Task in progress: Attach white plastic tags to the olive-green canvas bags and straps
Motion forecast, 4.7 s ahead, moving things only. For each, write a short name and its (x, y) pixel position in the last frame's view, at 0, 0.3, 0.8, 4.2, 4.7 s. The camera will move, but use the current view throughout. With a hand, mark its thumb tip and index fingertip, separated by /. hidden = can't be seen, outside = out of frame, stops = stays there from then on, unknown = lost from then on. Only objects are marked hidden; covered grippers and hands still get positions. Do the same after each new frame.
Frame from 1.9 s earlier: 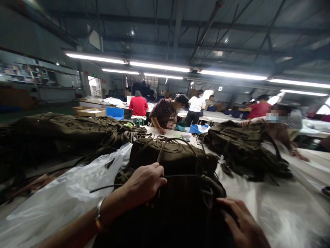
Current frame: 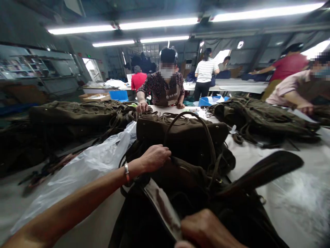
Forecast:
olive-green canvas bag: (188, 207) (184, 212) (186, 222) (208, 195) (212, 205)
left hand: (167, 159)/(167, 163) (179, 160)/(171, 170) (171, 178)/(178, 171) unknown

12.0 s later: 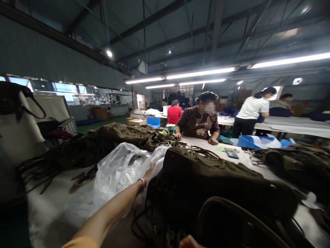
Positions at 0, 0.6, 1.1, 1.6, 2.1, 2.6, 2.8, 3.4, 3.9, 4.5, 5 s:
folded olive strap with white tag: hidden hidden (146, 166) (147, 187) outside outside outside outside outside outside outside

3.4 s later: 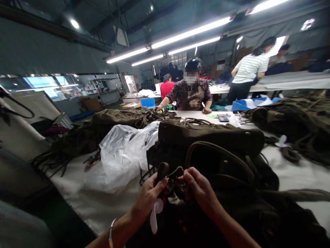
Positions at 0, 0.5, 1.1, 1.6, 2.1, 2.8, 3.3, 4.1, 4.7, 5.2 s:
olive-green canvas bag: (211, 217) (211, 219) (210, 211) (208, 210) (210, 210) (211, 213) (210, 210) (209, 210) stops
folded olive strap with white tag: (162, 189) (167, 188) (169, 186) (171, 186) (174, 191) (166, 183) (176, 193) (179, 197) stops
left hand: (170, 180)/(168, 182) (167, 188)/(176, 173) (174, 173)/(173, 180) (175, 172)/(178, 171) (177, 179)/(183, 174) (184, 186)/(188, 188) (183, 179)/(186, 180) (186, 179)/(189, 185) (186, 179)/(188, 185) (186, 184)/(188, 188)
right hand: (185, 174)/(184, 181) (187, 171)/(185, 179) (190, 171)/(188, 177) (182, 180)/(183, 185) (182, 179)/(182, 184) (189, 181)/(189, 183) (190, 179)/(191, 179) (189, 179)/(191, 180) (190, 179)/(191, 181) (189, 182)/(193, 184)

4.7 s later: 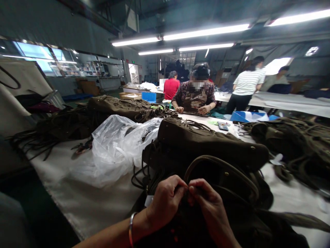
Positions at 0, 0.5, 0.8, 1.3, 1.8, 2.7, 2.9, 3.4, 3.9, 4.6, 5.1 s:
olive-green canvas bag: (209, 226) (207, 227) (207, 227) (205, 224) (206, 228) outside stops
folded olive strap with white tag: (176, 205) (177, 207) (177, 207) (177, 206) (179, 209) (147, 207) (147, 200) (150, 201) (152, 207) (164, 199) (160, 191)
left hand: (185, 186)/(187, 194) (184, 192)/(187, 197) (183, 194)/(186, 200) (182, 191)/(185, 197) (185, 195)/(188, 201) (146, 201)/(146, 183) (146, 204)/(144, 183) (150, 214)/(155, 192) (148, 216)/(154, 198) (160, 205)/(166, 206) (158, 202)/(160, 204)
right hand: (190, 188)/(189, 189) (189, 192)/(192, 193) (188, 195)/(192, 195) (187, 192)/(189, 194) (187, 196)/(191, 196) (148, 231)/(158, 213) (149, 215)/(146, 208) (151, 210)/(152, 211) (164, 205)/(169, 204) (165, 200)/(167, 204) (158, 203)/(158, 213)

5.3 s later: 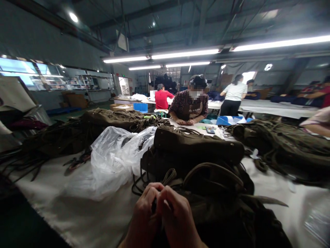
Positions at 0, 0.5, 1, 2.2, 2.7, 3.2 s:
olive-green canvas bag: (199, 220) (199, 220) (199, 220) (189, 233) (195, 228) (178, 215)
folded olive strap with white tag: (165, 187) (165, 195) (197, 212) (191, 198) hidden hidden
left hand: (161, 200)/(162, 204) (159, 201)/(164, 204) outside/(197, 247) unknown
right hand: (158, 200)/(161, 213) (170, 204)/(168, 206) (189, 222)/(178, 212) (199, 215)/(193, 223) (213, 224)/(203, 221) (211, 197)/(203, 191)

